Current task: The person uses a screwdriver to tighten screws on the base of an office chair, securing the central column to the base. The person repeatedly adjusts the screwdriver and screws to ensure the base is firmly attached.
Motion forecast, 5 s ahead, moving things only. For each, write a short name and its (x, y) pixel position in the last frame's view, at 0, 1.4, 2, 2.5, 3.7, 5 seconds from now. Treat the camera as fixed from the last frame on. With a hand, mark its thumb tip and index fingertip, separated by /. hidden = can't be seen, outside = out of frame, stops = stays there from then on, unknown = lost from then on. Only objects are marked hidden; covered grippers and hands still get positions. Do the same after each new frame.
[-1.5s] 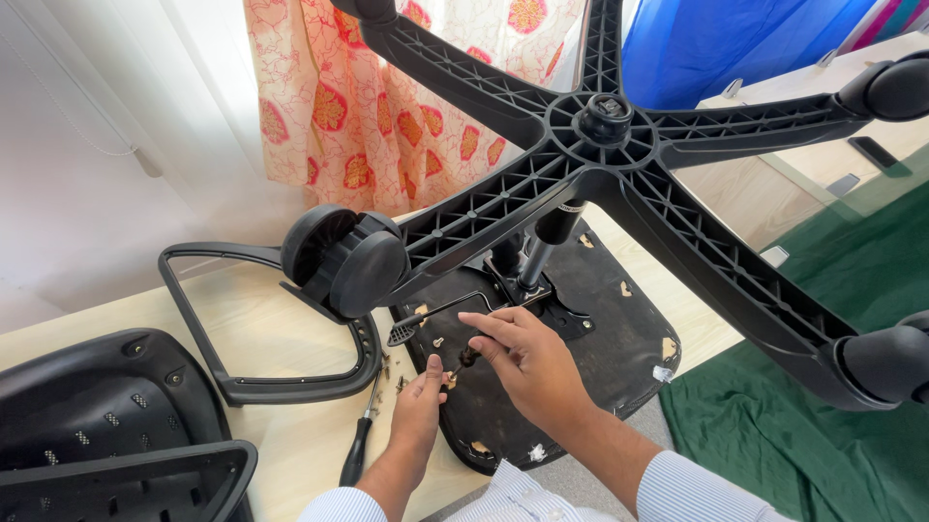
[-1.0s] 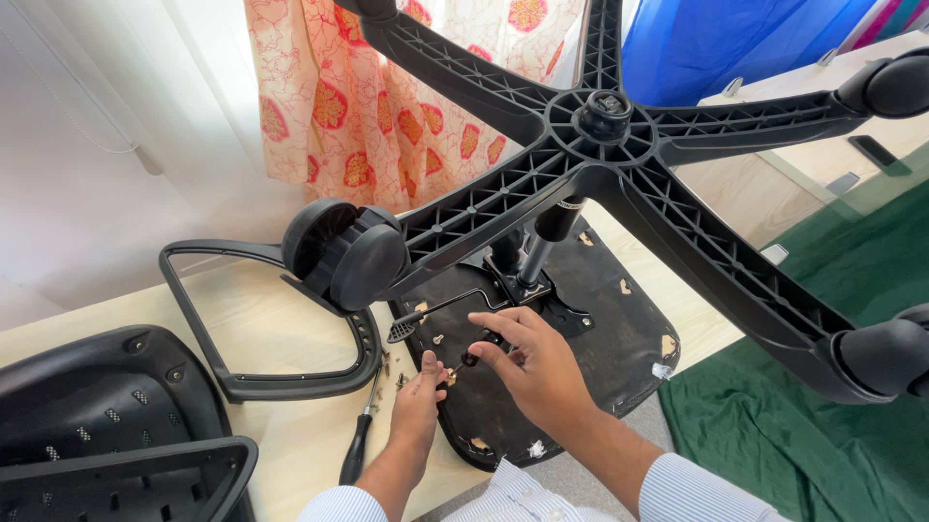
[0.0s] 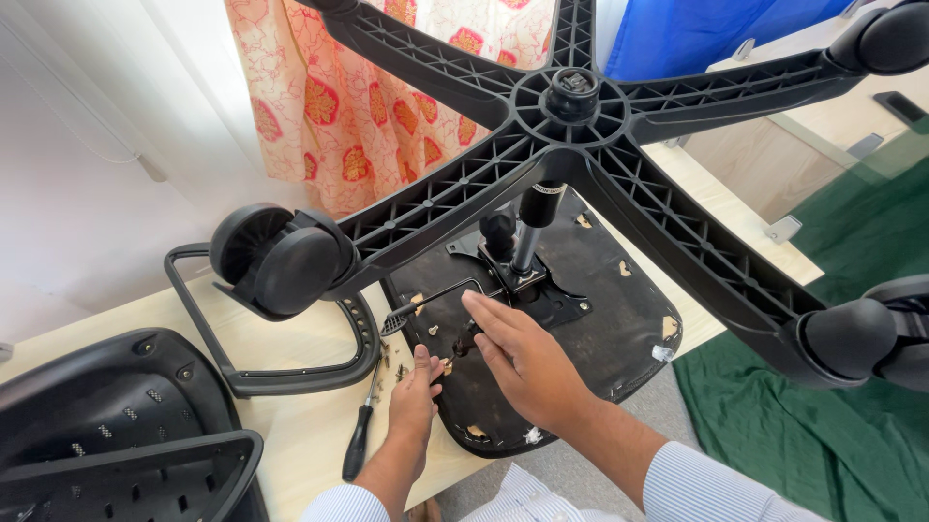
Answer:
black-handled screwdriver: (464, 342) (447, 349) (443, 348) (444, 347) (440, 348) (437, 349)
left hand: (419, 348)/(439, 364) (421, 374)/(440, 368) (450, 406)/(434, 366) stops
right hand: (478, 338)/(464, 295) (458, 341)/(452, 309) (464, 337)/(453, 301) (455, 336)/(443, 302) (446, 339)/(442, 303) (441, 345)/(435, 312)

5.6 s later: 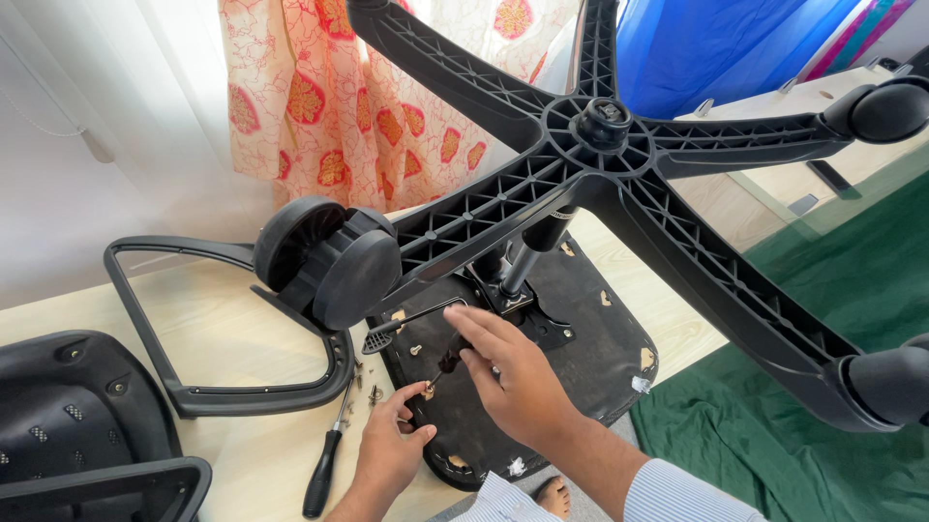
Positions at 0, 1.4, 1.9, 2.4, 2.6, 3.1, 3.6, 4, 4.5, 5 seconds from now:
black-handled screwdriver: (450, 360) (447, 363) (451, 357) (447, 362) (444, 368) (446, 365) (450, 360) (449, 363) (465, 361) (524, 352)
small metal screw: (415, 349) (415, 349) (415, 349) (415, 349) (415, 349) (415, 349) (415, 349) (415, 349) (424, 349) (429, 378)
left hand: (432, 433)/(424, 388) (430, 428)/(422, 383) (428, 428)/(422, 383) (429, 430)/(423, 384) (432, 430)/(424, 384) (433, 431)/(427, 385) (433, 429)/(427, 383) (427, 393)/(410, 365) (418, 350)/(413, 338) (416, 384)/(415, 371)
right hand: (461, 352)/(444, 309) (455, 354)/(455, 321) (455, 342)/(453, 305) (452, 348)/(439, 306) (450, 360)/(438, 325) (452, 351)/(445, 324) (458, 342)/(448, 319) (462, 353)/(450, 321) (474, 353)/(469, 323) (573, 340)/(568, 329)

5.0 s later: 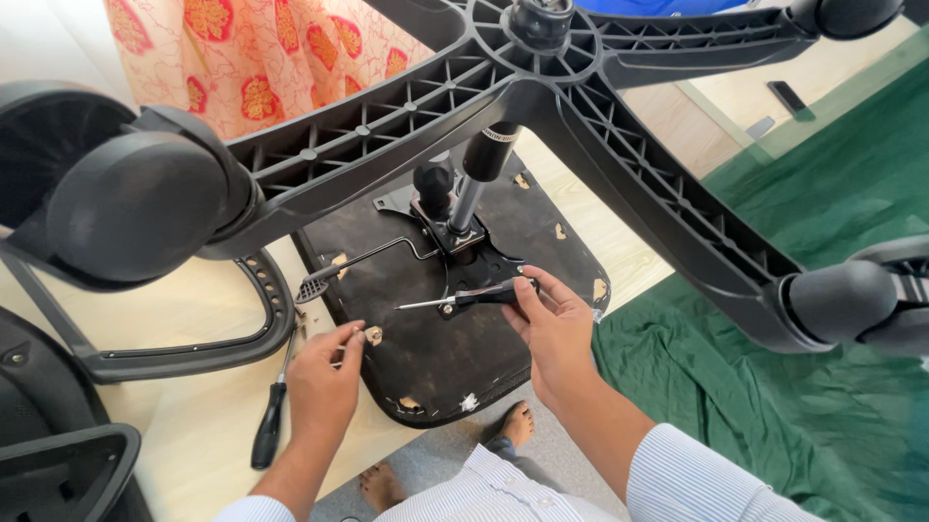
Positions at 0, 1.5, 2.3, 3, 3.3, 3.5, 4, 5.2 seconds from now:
black-handled screwdriver: (472, 297) (502, 379) (493, 401) (494, 416) (478, 416) (474, 422) (470, 412) (486, 414)
small metal screw: (359, 329) (454, 434) (447, 432) (452, 435) (447, 434) (445, 439) (445, 439) (455, 436)
left hand: (358, 337)/(358, 324) (424, 410)/(414, 394) (441, 410)/(426, 399) (426, 413)/(412, 395) (430, 414)/(413, 390) (433, 413)/(418, 394) (433, 418)/(420, 399) (431, 403)/(420, 405)
right hand: (521, 281)/(519, 270) (522, 370)/(523, 344) (511, 405)/(512, 368) (498, 426)/(494, 392) (490, 423)/(482, 389) (477, 429)/(471, 397) (474, 417)/(467, 379) (493, 416)/(484, 377)

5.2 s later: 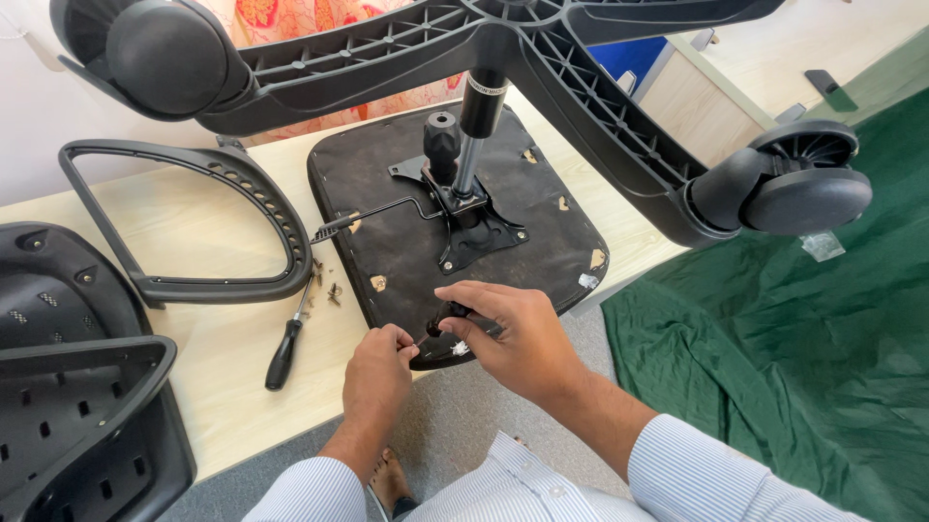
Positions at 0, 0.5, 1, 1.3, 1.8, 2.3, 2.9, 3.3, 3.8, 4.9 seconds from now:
black-handled screwdriver: (440, 322) (436, 323) (440, 323) (439, 322) (437, 321) (432, 319) (436, 317) (442, 312) (431, 325) (423, 334)
left hand: (414, 347)/(405, 349) (405, 344)/(405, 335) (411, 347)/(405, 332) (410, 349)/(407, 341) (405, 352)/(405, 342) (401, 352)/(401, 339) (414, 358)/(408, 343) (409, 356)/(409, 343) (407, 358)/(397, 328) (408, 361)/(398, 329)
right hand: (447, 324)/(441, 289) (445, 326)/(439, 291) (451, 321)/(443, 291) (449, 321)/(445, 286) (452, 320)/(435, 289) (446, 311)/(432, 272) (443, 304)/(439, 272) (452, 297)/(450, 268) (442, 315)/(436, 283) (422, 334)/(414, 300)

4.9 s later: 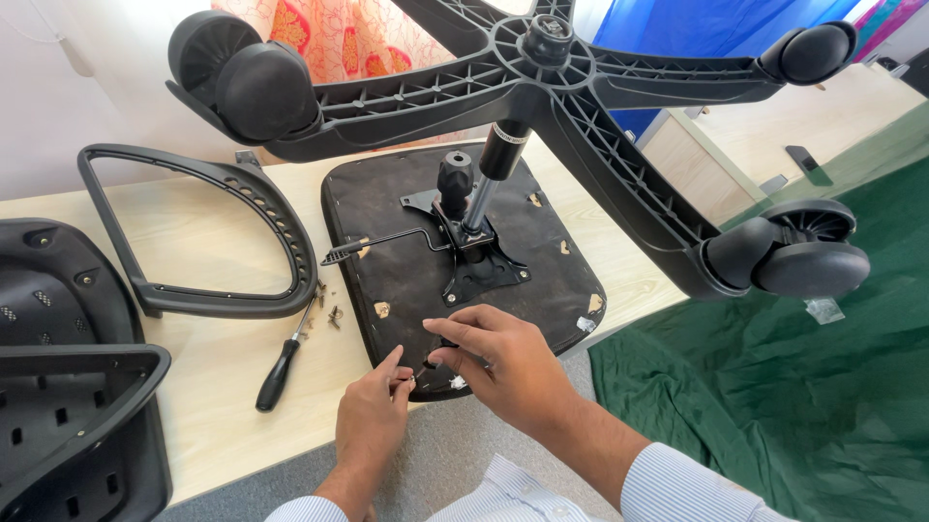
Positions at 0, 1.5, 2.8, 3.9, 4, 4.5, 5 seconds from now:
black-handled screwdriver: (434, 358) (428, 357) (400, 353) (420, 347) (420, 351) (426, 346) (430, 337)
left hand: (408, 385)/(399, 352) (410, 382)/(407, 357) (426, 372)/(419, 360) (435, 376)/(420, 339) (427, 366)/(418, 344) (435, 360)/(426, 330) (435, 359)/(431, 330)
right hand: (433, 358)/(427, 324) (434, 355)/(424, 320) (406, 359)/(385, 324) (414, 363)/(424, 330) (413, 369)/(427, 334) (420, 363)/(434, 330) (418, 358)/(419, 325)

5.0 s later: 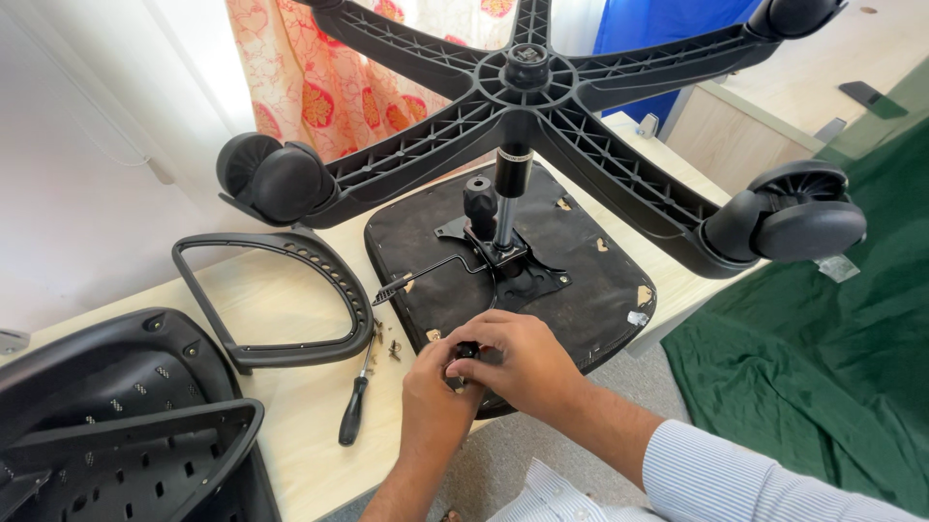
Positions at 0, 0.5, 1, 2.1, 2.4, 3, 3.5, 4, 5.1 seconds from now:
black-handled screwdriver: (464, 352) (463, 343) (457, 340) (445, 343) (451, 349) (452, 351) (457, 349) (464, 342) (494, 329)
left hand: (476, 371)/(467, 345) (480, 369)/(468, 340) (463, 367)/(466, 348) (459, 368)/(459, 341) (469, 378)/(460, 350) (460, 373)/(461, 350) (470, 373)/(465, 347) (470, 384)/(455, 359) (391, 346)/(387, 348)
right hand: (457, 373)/(453, 343) (458, 358)/(457, 332) (473, 345)/(450, 322) (432, 355)/(424, 314) (439, 372)/(457, 336) (439, 370)/(458, 338) (447, 365)/(462, 335) (452, 359)/(451, 320) (481, 340)/(493, 309)

